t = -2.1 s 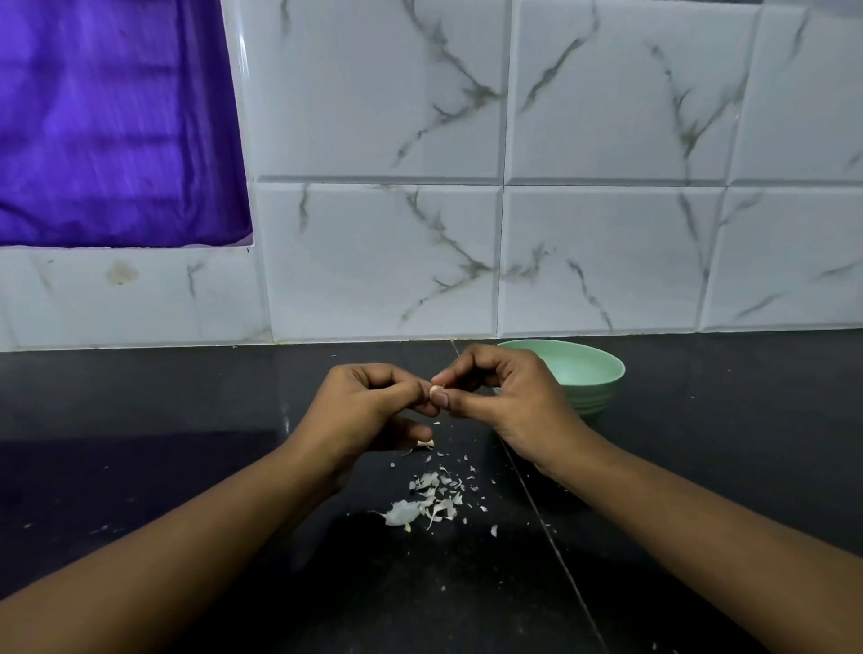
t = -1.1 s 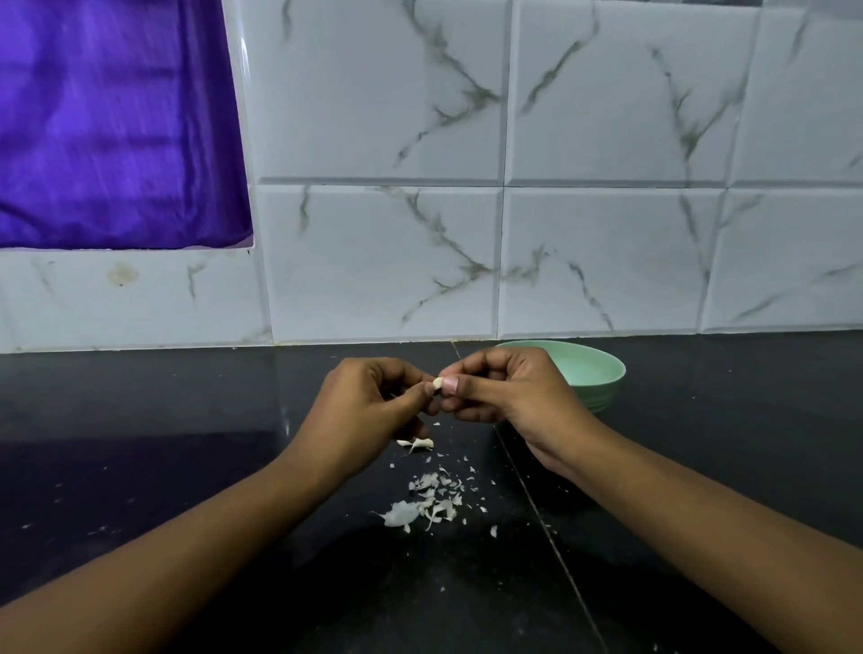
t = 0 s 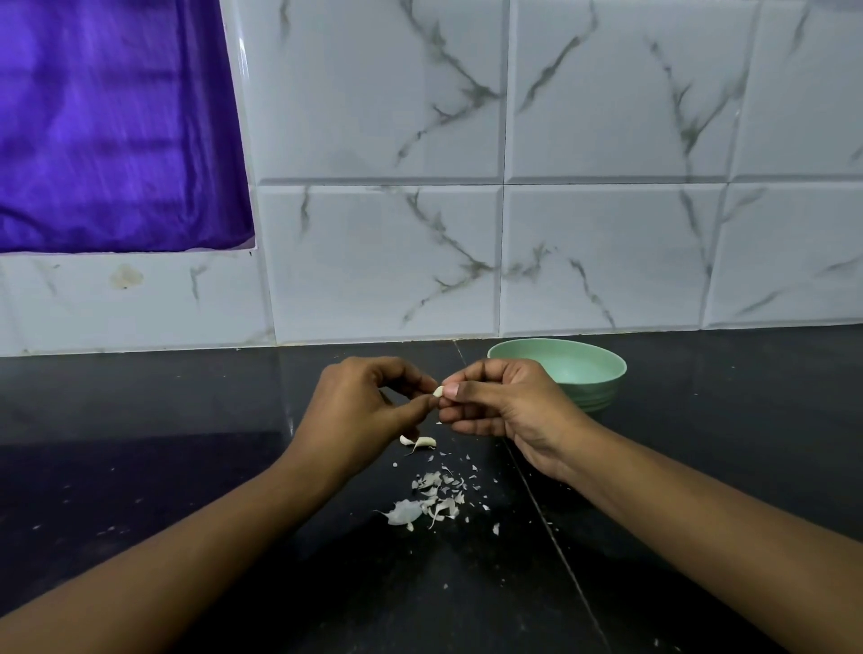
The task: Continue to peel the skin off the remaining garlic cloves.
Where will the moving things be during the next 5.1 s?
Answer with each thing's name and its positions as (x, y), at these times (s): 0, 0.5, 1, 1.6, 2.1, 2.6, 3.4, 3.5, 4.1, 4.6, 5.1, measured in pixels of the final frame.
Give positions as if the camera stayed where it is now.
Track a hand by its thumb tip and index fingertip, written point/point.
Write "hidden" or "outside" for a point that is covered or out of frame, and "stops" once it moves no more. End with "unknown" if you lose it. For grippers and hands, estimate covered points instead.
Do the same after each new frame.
left hand: (440, 402)/(439, 397) (430, 380)/(429, 394) (438, 403)/(436, 407) (429, 409)/(431, 419) (430, 398)/(438, 409) (419, 397)/(434, 407) (429, 400)/(436, 407) (435, 401)/(436, 411) (426, 404)/(430, 414) (423, 403)/(431, 415) (422, 398)/(432, 410)
right hand: (441, 390)/(444, 388) (441, 378)/(437, 382) (436, 401)/(434, 388) (429, 408)/(429, 399) (436, 403)/(439, 393) (433, 405)/(438, 394) (437, 403)/(440, 391) (437, 406)/(439, 395) (435, 408)/(440, 395) (434, 410)/(438, 399) (437, 405)/(442, 393)

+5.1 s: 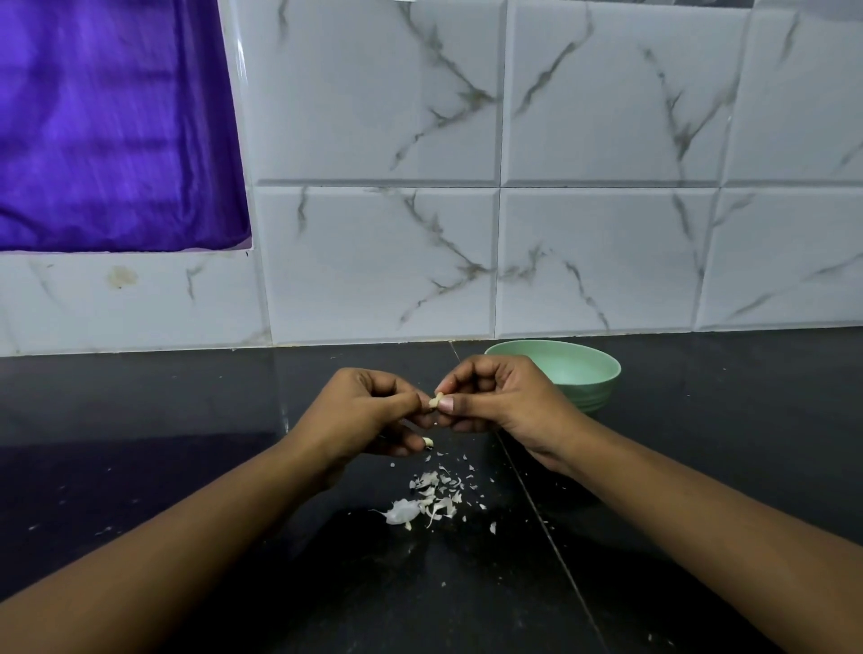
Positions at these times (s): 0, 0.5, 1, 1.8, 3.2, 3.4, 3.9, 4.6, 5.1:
small garlic clove: (436, 401) (433, 410) (434, 408) (432, 404) (437, 400) (438, 398) (450, 397) (452, 391) (445, 402)
left hand: (420, 399)/(430, 411) (425, 413)/(426, 424) (426, 409)/(431, 421) (434, 408)/(434, 410) (435, 408)/(426, 401) (432, 406)/(429, 397) (419, 409)/(433, 417) (410, 429)/(438, 413) (440, 420)/(441, 399)
right hand: (435, 405)/(440, 394) (433, 414)/(432, 404) (435, 412)/(433, 398) (433, 411)/(433, 397) (436, 406)/(446, 391) (436, 404)/(439, 383) (445, 407)/(445, 391) (451, 396)/(435, 392) (446, 403)/(441, 395)

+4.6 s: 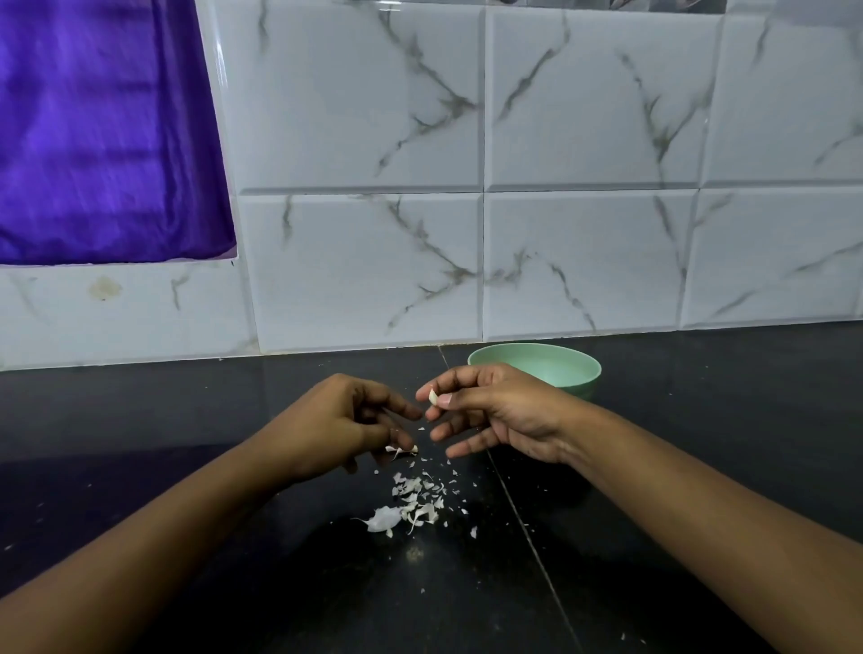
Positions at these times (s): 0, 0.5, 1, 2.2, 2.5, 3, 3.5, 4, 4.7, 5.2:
small garlic clove: (433, 396) (426, 408) (423, 409) (417, 411) (418, 396) (425, 407) (426, 410) (424, 402) stops
left hand: (392, 435)/(419, 419) (421, 426)/(421, 405) (417, 411)/(416, 415) (415, 407)/(417, 414) (415, 405)/(420, 401) (420, 409)/(428, 414) (421, 410)/(427, 415) (418, 406)/(425, 410) (420, 399)/(423, 412) (421, 400)/(425, 404)
right hand: (432, 402)/(416, 398) (427, 408)/(422, 401) (425, 406)/(421, 402) (417, 420)/(411, 407) (417, 405)/(417, 397) (422, 428)/(421, 399) (419, 430)/(426, 403) (416, 426)/(423, 393) (415, 423)/(424, 396) (414, 419)/(428, 402)

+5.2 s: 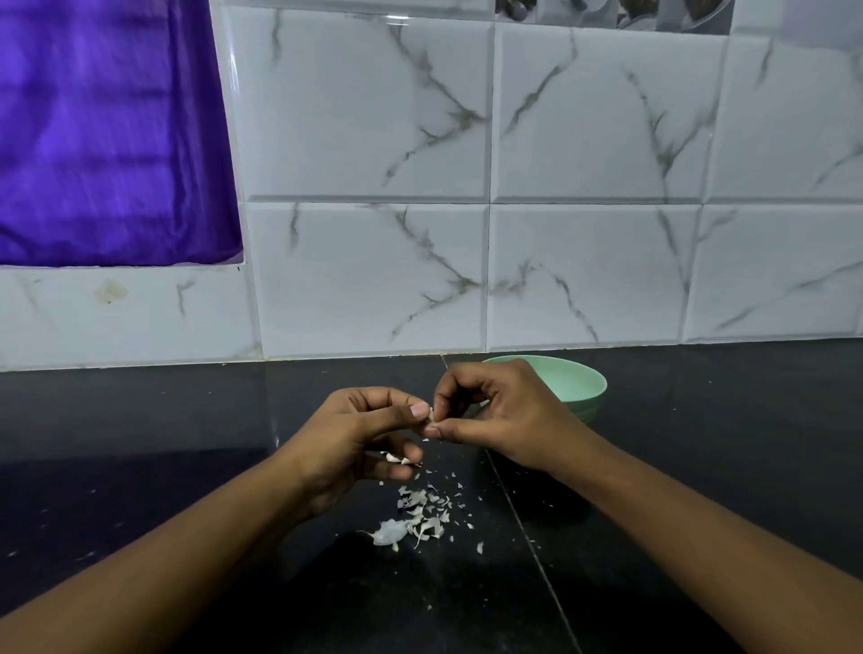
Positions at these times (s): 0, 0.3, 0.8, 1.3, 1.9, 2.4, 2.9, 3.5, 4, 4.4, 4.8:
right hand: (422, 432)/(437, 416) (426, 433)/(431, 398) (425, 425)/(434, 410) (427, 425)/(437, 386) (427, 428)/(434, 388) (424, 431)/(428, 391) (425, 434)/(438, 393) (431, 431)/(434, 409) (429, 432)/(433, 402) (426, 432)/(433, 406) (427, 425)/(432, 398)

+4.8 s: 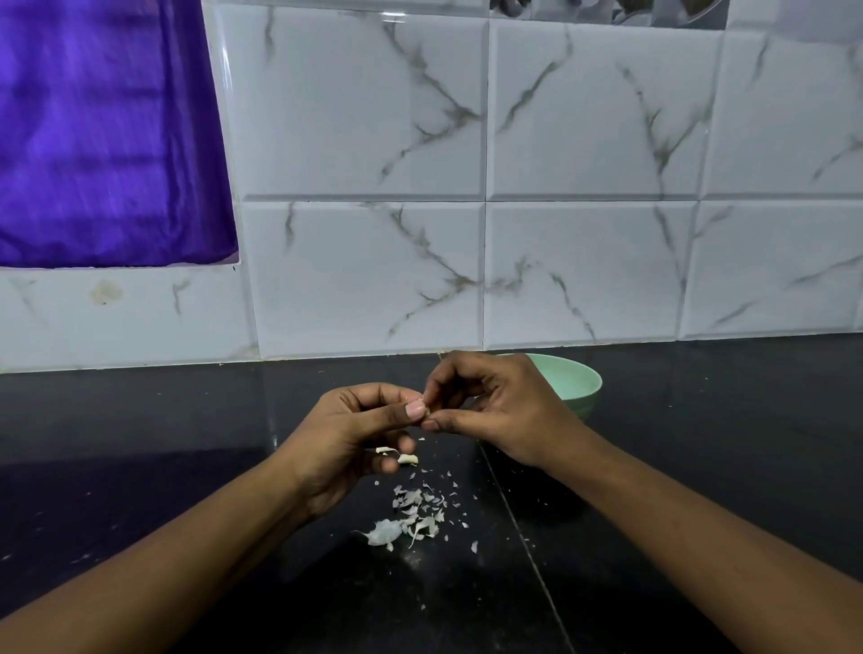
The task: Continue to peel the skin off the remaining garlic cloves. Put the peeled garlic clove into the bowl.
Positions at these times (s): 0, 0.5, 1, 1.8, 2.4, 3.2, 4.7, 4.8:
small garlic clove: (426, 411) (424, 405) (422, 402) (421, 402) (396, 401) (414, 420) hidden hidden
left hand: (422, 416)/(426, 411) (422, 409)/(428, 407) (420, 409)/(426, 405) (417, 413)/(419, 401) (399, 405)/(392, 399) (415, 420)/(400, 414) (363, 442)/(381, 414) (367, 443)/(383, 411)
right hand: (420, 425)/(425, 398) (415, 420)/(422, 392) (416, 419)/(425, 404) (431, 383)/(433, 375) (431, 425)/(435, 413) (409, 437)/(407, 412) (409, 449)/(402, 439) (404, 461)/(402, 448)

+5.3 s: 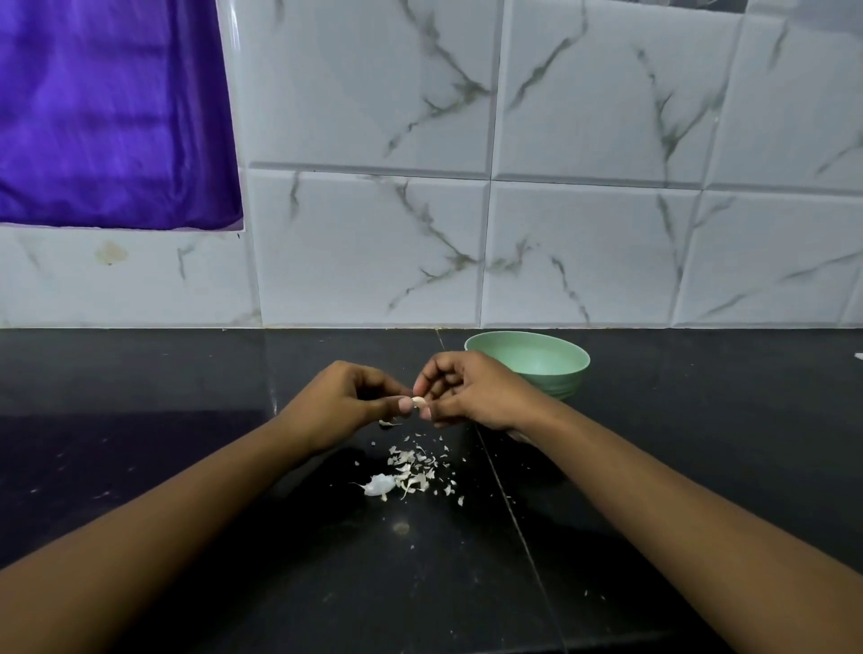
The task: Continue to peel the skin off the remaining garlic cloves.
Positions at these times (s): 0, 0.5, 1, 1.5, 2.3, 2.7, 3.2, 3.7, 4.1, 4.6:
curved garlic clove: (418, 402) (408, 388) (403, 389) (402, 386) (410, 384) (412, 377) (437, 406) hidden hidden hidden
left hand: (411, 404)/(414, 403) (398, 387)/(396, 399) (397, 384)/(392, 405) (395, 386)/(397, 400) (400, 390)/(400, 401) (408, 387)/(411, 396) (378, 396)/(375, 407) (388, 419)/(373, 430) (389, 426)/(377, 431) (385, 437)/(386, 429)
right hand: (420, 419)/(418, 398) (435, 402)/(423, 399) (449, 421)/(417, 409) (447, 410)/(427, 400) (422, 380)/(452, 383) (413, 387)/(406, 370) (436, 406)/(431, 403) (431, 418)/(430, 415) stops

